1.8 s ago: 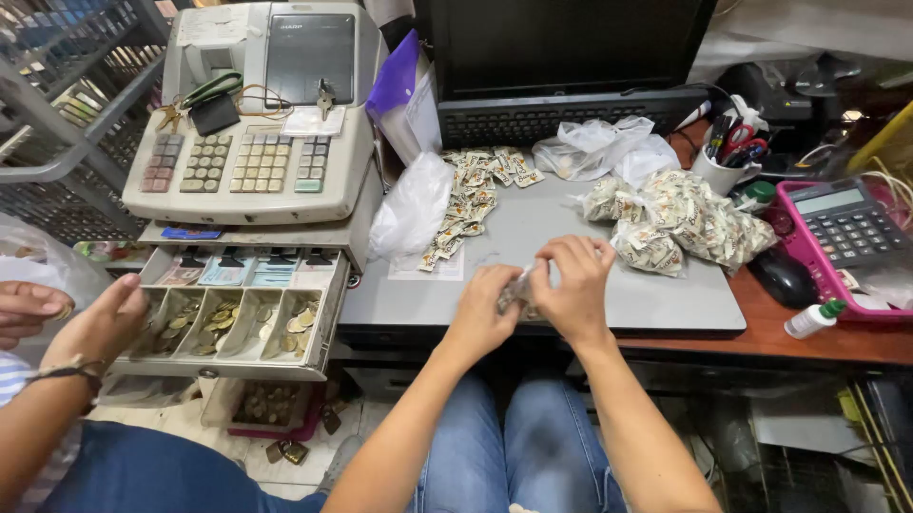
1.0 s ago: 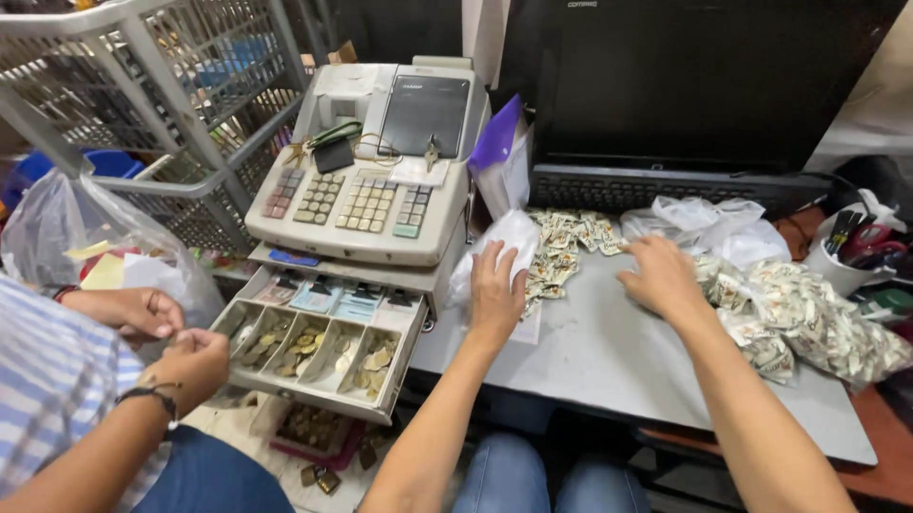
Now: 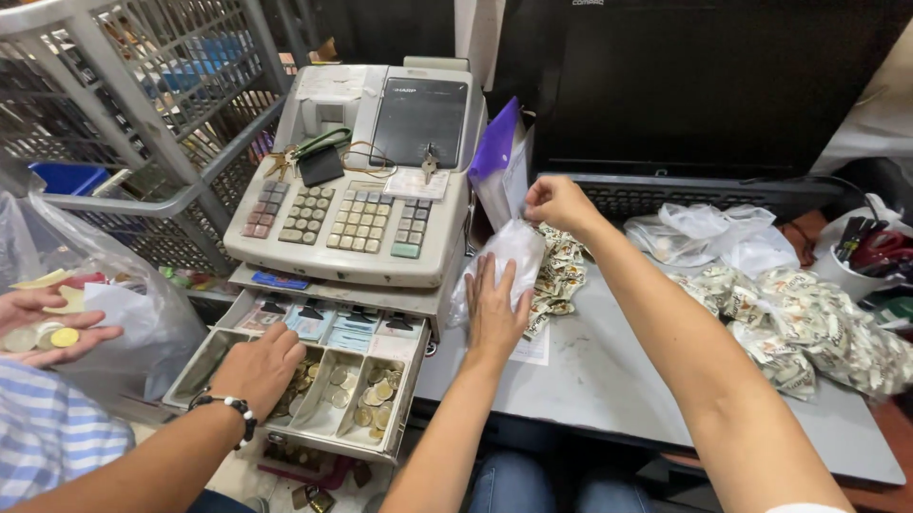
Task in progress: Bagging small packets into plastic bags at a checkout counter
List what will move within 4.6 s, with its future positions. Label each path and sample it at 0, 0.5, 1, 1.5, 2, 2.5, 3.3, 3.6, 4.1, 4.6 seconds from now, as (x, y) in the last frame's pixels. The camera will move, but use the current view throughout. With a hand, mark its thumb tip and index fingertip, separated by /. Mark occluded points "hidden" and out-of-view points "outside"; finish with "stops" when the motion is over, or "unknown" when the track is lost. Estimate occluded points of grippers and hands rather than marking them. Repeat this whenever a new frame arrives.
clear plastic bag: (512, 254) (512, 254) (514, 255) (513, 227) (523, 192) (541, 245) (590, 262) (606, 263) (637, 288) (631, 291)
left hand: (530, 293)/(514, 264) (532, 294)/(515, 266) (532, 294)/(515, 266) (533, 295)/(514, 265) (529, 292)/(515, 266) (557, 303)/(502, 247) (535, 239)/(501, 252) (515, 251)/(490, 249) (571, 251)/(565, 247) (572, 253)/(571, 260)
right hand: (523, 216)/(524, 205) (527, 223)/(522, 212) (512, 234)/(520, 225) (514, 188)/(518, 188) (527, 140)/(553, 120) (537, 209)/(555, 183) (596, 259)/(609, 248) (603, 250)/(613, 239) (600, 266)/(608, 243) (597, 278)/(601, 241)

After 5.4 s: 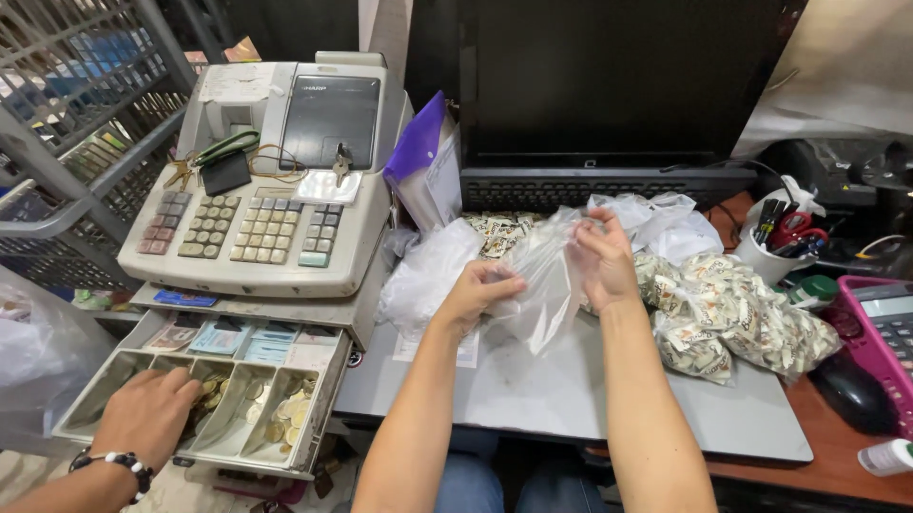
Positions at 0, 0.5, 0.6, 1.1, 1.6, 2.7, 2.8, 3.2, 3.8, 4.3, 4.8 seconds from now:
clear plastic bag: (544, 282) (535, 264) (521, 276) (537, 285) (528, 290) (522, 272) (526, 278) (524, 285) (526, 287) stops
small white printed packets: hidden hidden hidden hidden hidden (552, 240) (552, 207) (492, 257) hidden hidden hidden
small white printed packets: hidden hidden hidden hidden hidden hidden hidden hidden hidden (535, 236) (517, 255)
left hand: (526, 285)/(518, 283) (502, 265)/(489, 252) (505, 264)/(489, 255) (514, 271)/(487, 254) (498, 267)/(502, 268) (490, 250)/(487, 241) (499, 255)/(495, 244) (511, 275)/(497, 234) (511, 274)/(505, 247) (513, 272)/(505, 247) (515, 274)/(505, 236)
right hand: (576, 230)/(591, 211) (586, 225)/(605, 216) (530, 244)/(559, 226) (560, 256)/(576, 222) (531, 262)/(524, 238) (549, 249)/(549, 246) (554, 222)/(556, 209) (520, 244)/(515, 231) (513, 256)/(513, 228) (542, 238)/(530, 224) (522, 245)/(517, 242)

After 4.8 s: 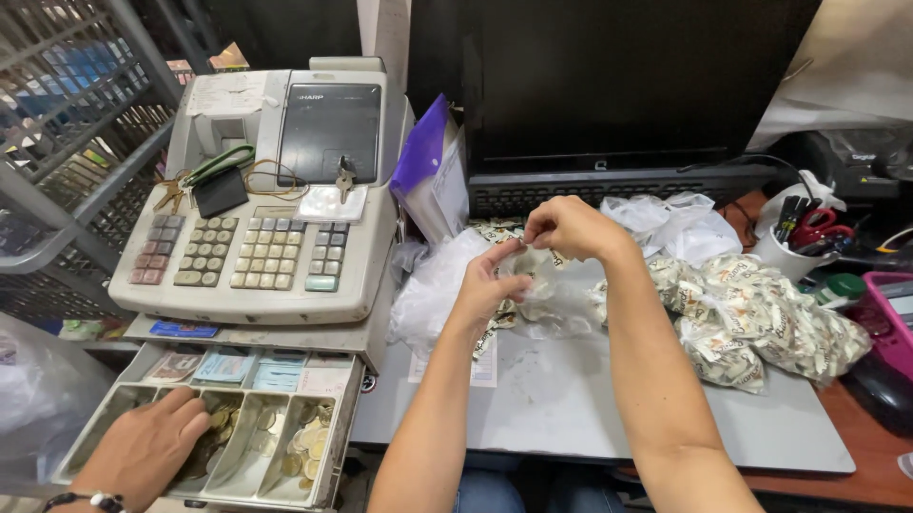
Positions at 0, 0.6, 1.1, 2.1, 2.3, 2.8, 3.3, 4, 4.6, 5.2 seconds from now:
clear plastic bag: (549, 296) (545, 293) (557, 341) (550, 327) (548, 325) (547, 313) (546, 311) (553, 344) (554, 319) (559, 331)
small white printed packets: hidden hidden hidden (546, 221) (546, 215) (549, 243) (528, 261) hidden hidden hidden
small white printed packets: hidden hidden hidden hidden hidden hidden hidden (517, 255) (541, 232) hidden
left hand: (532, 282)/(519, 242) (534, 280)/(520, 236) (546, 346)/(567, 318) (542, 306)/(549, 278) (537, 297)/(539, 270) (530, 281)/(520, 247) (532, 282)/(521, 242) (551, 359)/(579, 324) (536, 285)/(533, 255) (551, 342)/(576, 307)
right hand: (538, 251)/(533, 248) (505, 225)/(495, 220) (518, 243)/(518, 229) (557, 234)/(548, 219) (552, 229)/(546, 215) (545, 249)/(535, 242) (546, 257)/(524, 246) (514, 281)/(511, 256) (535, 250)/(524, 233) (544, 290)/(546, 258)

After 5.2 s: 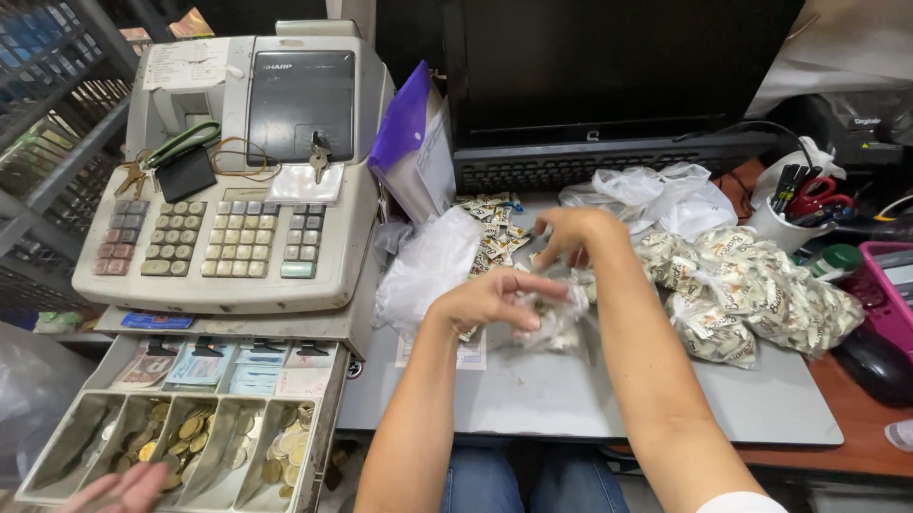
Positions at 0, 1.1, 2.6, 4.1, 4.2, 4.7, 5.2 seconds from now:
clear plastic bag: (551, 316) (554, 325) (544, 323) (545, 340) (544, 334) (541, 319) (545, 333)
left hand: (543, 328)/(568, 292) (535, 299)/(552, 265) (535, 301)/(550, 279) (537, 330)/(560, 297) (537, 323)/(557, 289) (529, 298)/(543, 262) (529, 323)/(552, 291)
right hand: (536, 272)/(539, 238) (521, 238)/(520, 223) (497, 231)/(491, 217) (514, 260)/(508, 250) (519, 254)/(512, 248) (509, 225)/(511, 204) (517, 247)/(516, 238)

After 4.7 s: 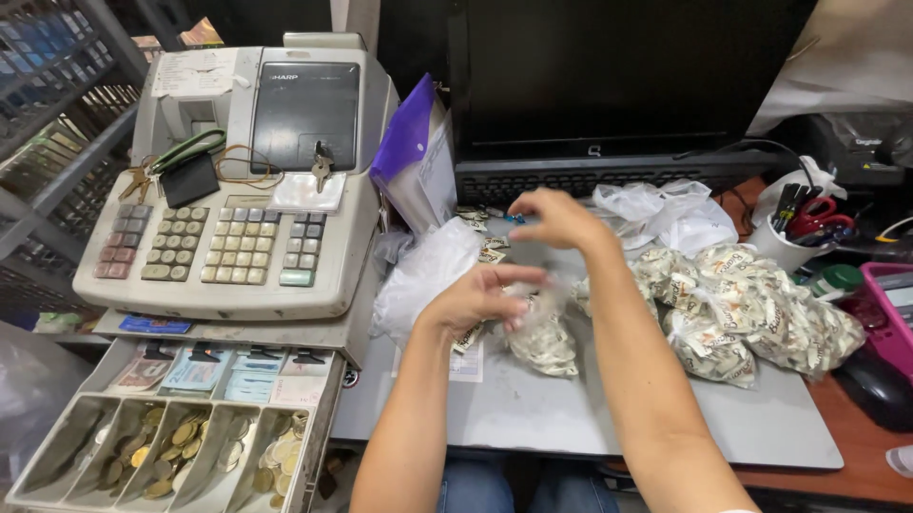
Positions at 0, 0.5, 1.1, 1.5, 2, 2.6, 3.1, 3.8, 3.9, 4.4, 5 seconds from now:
clear plastic bag: (541, 332) (544, 346) (533, 320) (541, 311) (488, 324) (531, 339) (521, 319) (513, 331) (511, 326) (533, 359) (533, 378)
small white printed packets: hidden (516, 243) (524, 246) (525, 270) hidden hidden hidden hidden hidden hidden hidden
small white printed packets: hidden hidden hidden hidden hidden (491, 247) (521, 220) hidden hidden hidden hidden
left hand: (528, 311)/(543, 275) (528, 336)/(551, 304) (516, 275)/(515, 244) (519, 280)/(520, 234) (453, 305)/(478, 238) (518, 322)/(540, 271) (510, 272)/(513, 236) (482, 270)/(505, 258) (487, 271)/(515, 265) (477, 316)/(506, 316) (516, 336)/(505, 328)
right hand: (510, 237)/(512, 215) (518, 258)/(516, 249) (522, 251)/(511, 237) (530, 214)/(523, 208) (512, 303)/(502, 280) (496, 259)/(487, 234) (516, 243)/(508, 225) (544, 296)/(542, 302) (568, 284)/(568, 292) (572, 324)/(571, 329) (570, 353)/(578, 341)

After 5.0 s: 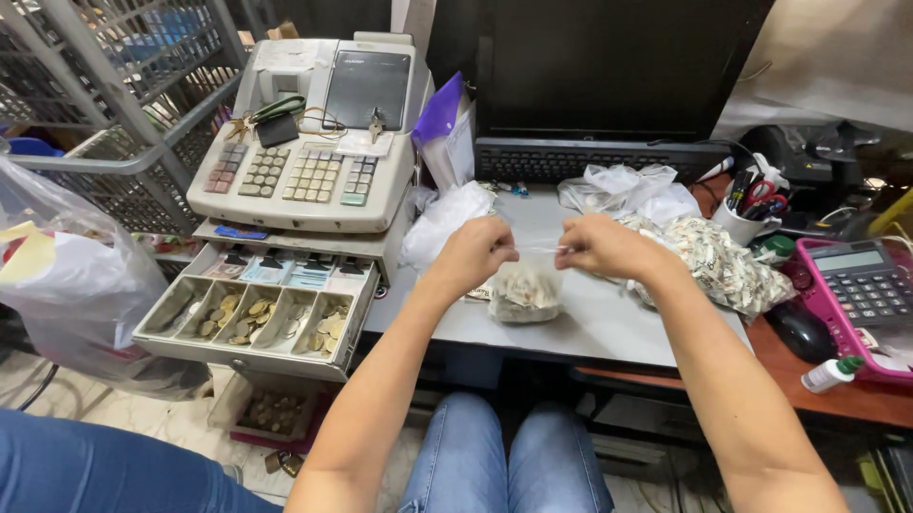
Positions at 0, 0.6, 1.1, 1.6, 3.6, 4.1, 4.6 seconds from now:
clear plastic bag: (525, 288) (532, 297) (557, 300) (576, 307) (464, 512) (465, 499) (475, 511)
left hand: (514, 256)/(507, 250) (514, 285)/(510, 275) (531, 279)/(512, 289) (516, 284)/(521, 290) (289, 326)/(284, 331) (293, 313)/(279, 332) (211, 312)/(225, 300)
right hand: (554, 268)/(561, 261) (552, 272)/(558, 274) (588, 265)/(610, 273) (591, 279)/(597, 289) (484, 486)/(504, 502) (479, 491)/(496, 498) (476, 482)/(485, 476)

